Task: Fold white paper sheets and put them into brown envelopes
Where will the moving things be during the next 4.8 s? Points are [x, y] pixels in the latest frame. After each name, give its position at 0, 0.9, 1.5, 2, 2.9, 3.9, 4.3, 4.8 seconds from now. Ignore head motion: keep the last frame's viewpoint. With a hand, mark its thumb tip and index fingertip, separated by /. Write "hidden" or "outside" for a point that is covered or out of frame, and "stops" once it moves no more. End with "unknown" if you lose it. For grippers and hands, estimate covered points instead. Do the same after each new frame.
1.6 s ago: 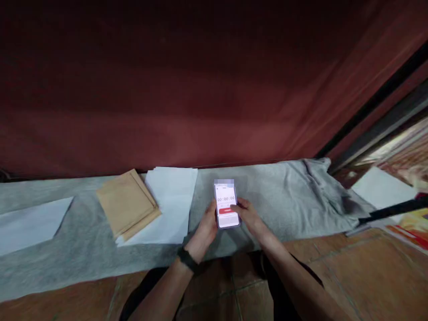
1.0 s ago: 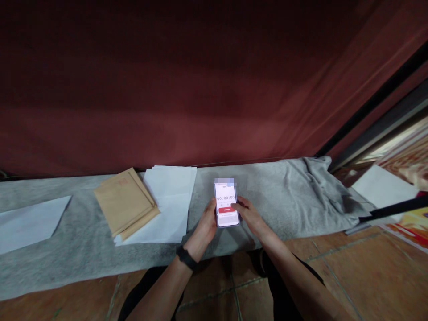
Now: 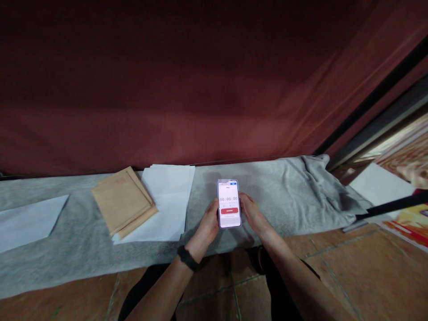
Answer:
smartphone in purple case: [229, 203] [244, 197] [266, 189] [264, 188] [263, 188] [264, 189] [278, 189] [295, 190]
left hand: [221, 197]/[226, 200] [214, 195]/[214, 193] [183, 201]/[171, 194] [185, 201]/[174, 198] [187, 200]/[174, 200] [184, 198]/[180, 197] [179, 197]/[177, 202] [181, 197]/[180, 203]
right hand: [237, 193]/[231, 198] [248, 189]/[246, 194] [272, 182]/[269, 187] [269, 182]/[267, 186] [269, 183]/[267, 186] [269, 183]/[267, 187] [282, 182]/[280, 185] [300, 184]/[297, 186]

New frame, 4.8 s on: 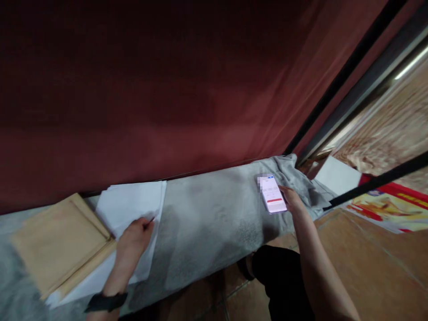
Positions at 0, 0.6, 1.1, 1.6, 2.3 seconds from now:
white paper sheet: [127, 230] [140, 230] [193, 217] [203, 220] [202, 215]
left hand: [151, 221]/[151, 228] [171, 230]/[174, 224] [204, 230]/[203, 226] [182, 228]/[173, 211] [196, 235]/[191, 219]
right hand: [275, 187]/[273, 189] [257, 188]/[260, 187] [209, 216]/[212, 214] [214, 211]/[212, 205] [204, 223]/[201, 211]

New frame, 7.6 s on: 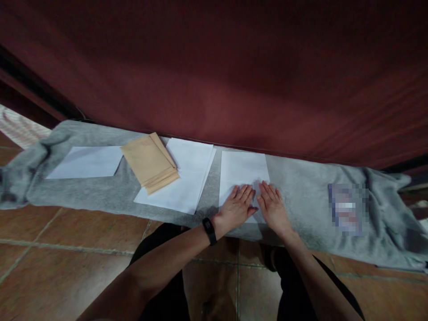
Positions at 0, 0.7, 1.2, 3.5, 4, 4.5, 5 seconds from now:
left hand: [256, 210]/[255, 193] [236, 194]/[235, 179] [247, 223]/[251, 204] [250, 203]/[251, 189] [237, 177]/[233, 166] [238, 192]/[238, 180] [232, 200]/[229, 185]
right hand: [259, 198]/[258, 186] [263, 197]/[262, 185] [268, 195]/[267, 198] [261, 188]/[258, 177] [252, 183]/[254, 172] [258, 193]/[258, 180] [264, 199]/[263, 186]

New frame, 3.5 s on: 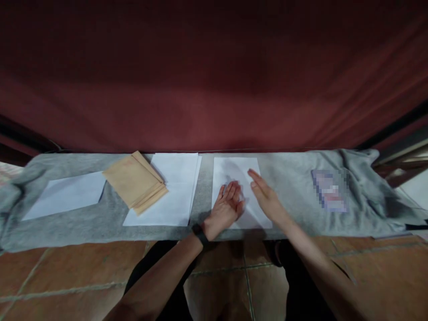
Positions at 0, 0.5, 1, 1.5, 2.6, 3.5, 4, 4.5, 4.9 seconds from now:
left hand: [242, 204]/[241, 189] [226, 181]/[221, 170] [229, 195]/[227, 183] [224, 204]/[219, 190] [220, 197]/[218, 197] [211, 198]/[208, 183] [210, 198]/[207, 182] [214, 193]/[213, 192] [211, 196]/[210, 184]
right hand: [248, 188]/[243, 177] [241, 184]/[242, 172] [249, 193]/[246, 180] [255, 197]/[252, 185] [263, 197]/[259, 203] [259, 193]/[259, 181] [259, 194]/[259, 182] [262, 186]/[260, 185] [262, 193]/[259, 183]

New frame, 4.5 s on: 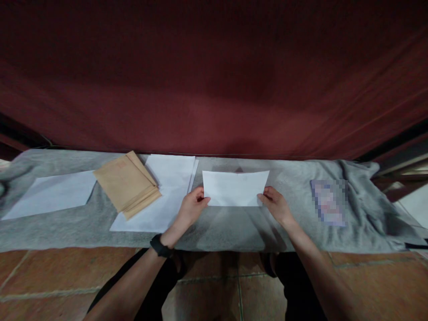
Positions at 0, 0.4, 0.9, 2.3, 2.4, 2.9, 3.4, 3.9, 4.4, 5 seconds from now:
left hand: [209, 199]/[208, 199] [207, 201]/[206, 189] [233, 201]/[233, 186] [231, 203]/[229, 187] [235, 209]/[236, 192] [237, 215]/[233, 196] [224, 205]/[219, 191] [230, 195]/[231, 181] [223, 191]/[217, 178] [229, 204]/[231, 187]
right hand: [259, 195]/[257, 194] [259, 201]/[257, 191] [228, 190]/[226, 181] [242, 201]/[245, 186] [235, 205]/[235, 189] [242, 211]/[244, 193] [252, 203]/[255, 191] [233, 194]/[234, 183] [242, 191]/[248, 179] [231, 202]/[231, 188]

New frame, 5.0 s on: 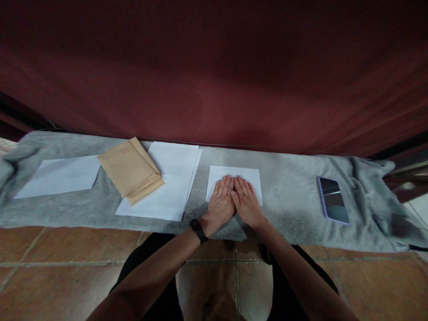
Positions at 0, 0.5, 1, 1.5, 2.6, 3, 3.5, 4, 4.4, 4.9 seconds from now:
white paper sheet: [234, 185] [234, 185] [234, 185] [234, 185] [234, 184] [233, 185] [234, 185] [239, 187] [257, 170] [231, 182]
left hand: [231, 195]/[234, 179] [233, 198]/[234, 183] [233, 198]/[231, 182] [231, 197]/[232, 181] [232, 184]/[234, 171] [226, 182]/[222, 169] [217, 182]/[211, 169] [219, 180]/[214, 165] [228, 179]/[225, 170] unknown
right hand: [234, 194]/[234, 179] [240, 195]/[242, 181] [253, 195]/[257, 181] [235, 197]/[235, 182] [235, 182]/[236, 172] [240, 182]/[245, 170] [248, 184]/[256, 173] [218, 208]/[226, 185] [276, 174]/[260, 164] [254, 187]/[257, 181]

